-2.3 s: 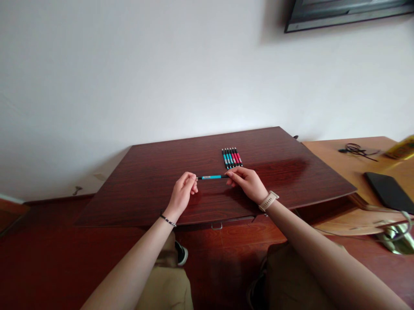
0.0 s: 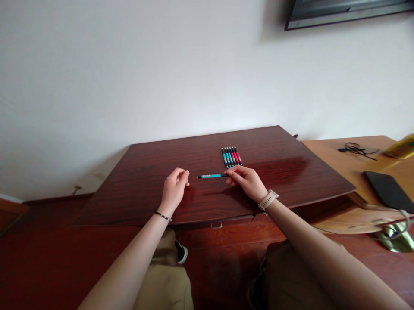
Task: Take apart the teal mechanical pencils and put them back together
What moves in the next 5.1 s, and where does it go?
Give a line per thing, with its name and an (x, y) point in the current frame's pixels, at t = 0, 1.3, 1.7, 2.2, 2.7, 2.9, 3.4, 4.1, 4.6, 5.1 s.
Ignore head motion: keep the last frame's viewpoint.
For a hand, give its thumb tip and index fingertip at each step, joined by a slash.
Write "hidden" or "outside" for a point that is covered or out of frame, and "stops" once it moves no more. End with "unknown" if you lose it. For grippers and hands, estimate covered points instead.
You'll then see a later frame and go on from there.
left hand: (188, 173)/(188, 178) (186, 177)/(190, 173) (199, 181)/(200, 180) (199, 179)/(199, 186) (199, 179)/(199, 179) (198, 179)/(198, 182) (198, 178)/(199, 180) (201, 180)/(201, 175) (201, 180)/(201, 174) (202, 179)/(201, 177)

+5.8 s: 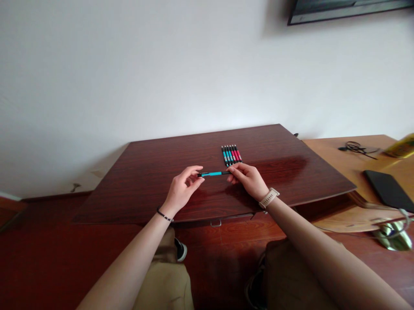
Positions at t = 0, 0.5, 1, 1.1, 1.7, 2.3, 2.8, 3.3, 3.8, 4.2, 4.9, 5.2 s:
teal pencil barrel: (211, 174) (210, 175) (211, 175) (209, 175) (198, 174) (186, 176) (189, 181) (189, 180) (195, 181) (208, 181) (217, 175) (213, 174)
left hand: (202, 178)/(202, 173) (199, 175)/(198, 185) (201, 178)/(202, 178) (199, 176)/(199, 179) (188, 175)/(189, 179) (176, 178)/(177, 180) (181, 180)/(182, 179) (184, 181)/(184, 179) (194, 188)/(192, 186) (202, 186)/(200, 186) (216, 179)/(212, 178) (212, 180)/(208, 180)
right hand: (230, 169)/(228, 173) (230, 169)/(228, 174) (230, 169)/(228, 174) (231, 169)/(229, 174) (231, 169)/(229, 174) (231, 168)/(230, 173) (232, 167)/(230, 171) (233, 165)/(232, 170) (233, 166)/(231, 170) (232, 166)/(231, 170) (235, 164)/(233, 168) (236, 163)/(234, 167)

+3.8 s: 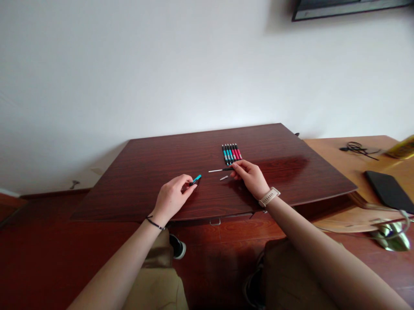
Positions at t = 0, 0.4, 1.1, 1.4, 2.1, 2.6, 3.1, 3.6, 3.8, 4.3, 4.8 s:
teal pencil barrel: (195, 180) (208, 179) (217, 174) (214, 173) hidden hidden (213, 175) stops
black pencil grip section: (228, 169) (228, 168) (230, 167) (231, 165) (237, 161) stops
thin white inner tube: (215, 171) (216, 170) (218, 168) (218, 166) (224, 159) stops
small white plastic plunger: (222, 178) (222, 178) (222, 178) (222, 178) hidden hidden (214, 170) (204, 174) hidden hidden hidden
small white plastic cam piece: (226, 177) (226, 177) (226, 177) (226, 177) (226, 177) (227, 176) (217, 168) (206, 173) stops
left hand: (194, 187)/(192, 184) (202, 185)/(200, 185) (215, 177)/(212, 177) (212, 179)/(208, 179) (223, 178)/(222, 180) (221, 177)/(221, 180) (211, 169)/(211, 171) (200, 174)/(202, 176) (200, 175)/(203, 178) (201, 175)/(204, 177) (194, 175)/(197, 178)
right hand: (233, 165)/(232, 169) (233, 165)/(232, 169) (235, 163)/(234, 167) (237, 162)/(235, 166) (243, 158)/(240, 162) stops

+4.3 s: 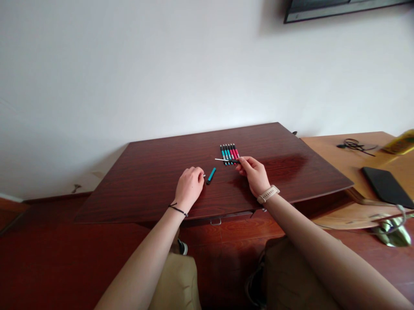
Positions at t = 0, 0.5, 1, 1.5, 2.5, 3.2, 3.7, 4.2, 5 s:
teal pencil barrel: (211, 176) (211, 176) (211, 176) (211, 176) (216, 176) (220, 176) stops
left hand: (200, 175)/(203, 178) (193, 175)/(196, 179) (197, 176)/(199, 173) (204, 176)/(206, 178) (212, 175)/(214, 177) (215, 176)/(217, 177) (208, 178)/(208, 179) (208, 175)/(209, 177) (211, 175)/(213, 176)

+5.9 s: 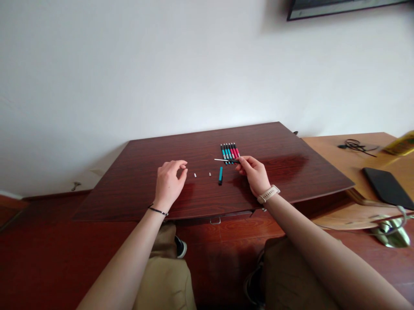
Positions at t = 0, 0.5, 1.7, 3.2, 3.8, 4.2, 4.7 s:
black pencil grip section: (235, 161) (234, 161) (239, 165) (239, 173) (236, 175) (237, 174) (239, 172)
thin white inner tube: (221, 160) (220, 161) (226, 167) (228, 175) (225, 177) (225, 177) (228, 174)
left hand: (184, 170)/(187, 166) (209, 179)/(208, 174) (185, 173)/(188, 171) (207, 175)/(207, 175) (207, 175)/(207, 176) (206, 174)/(207, 176) (201, 174)/(204, 174)
right hand: (240, 158)/(237, 162) (239, 158)/(236, 162) (242, 160)/(242, 165) (241, 167)/(243, 173) (238, 169)/(240, 175) (238, 169)/(241, 175) (241, 167)/(242, 172)

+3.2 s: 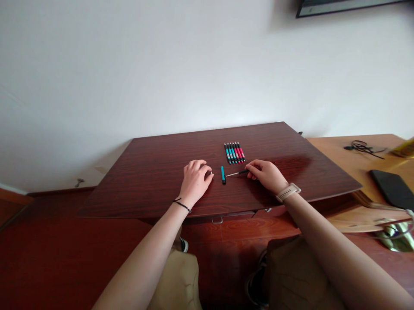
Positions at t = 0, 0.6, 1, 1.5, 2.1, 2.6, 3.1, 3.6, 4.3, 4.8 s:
thin white inner tube: (232, 174) (229, 177) (230, 176) (232, 173) (230, 173) (229, 174) (228, 174) (228, 171) (227, 172) (224, 167)
left hand: (211, 174)/(211, 173) (211, 174)/(211, 175) (210, 173)/(211, 175) (205, 173)/(208, 173) (185, 173)/(194, 172) (186, 173)/(195, 172) (187, 173)/(196, 172) (207, 171)/(210, 172) (220, 174)/(220, 176) (210, 171)/(211, 173)

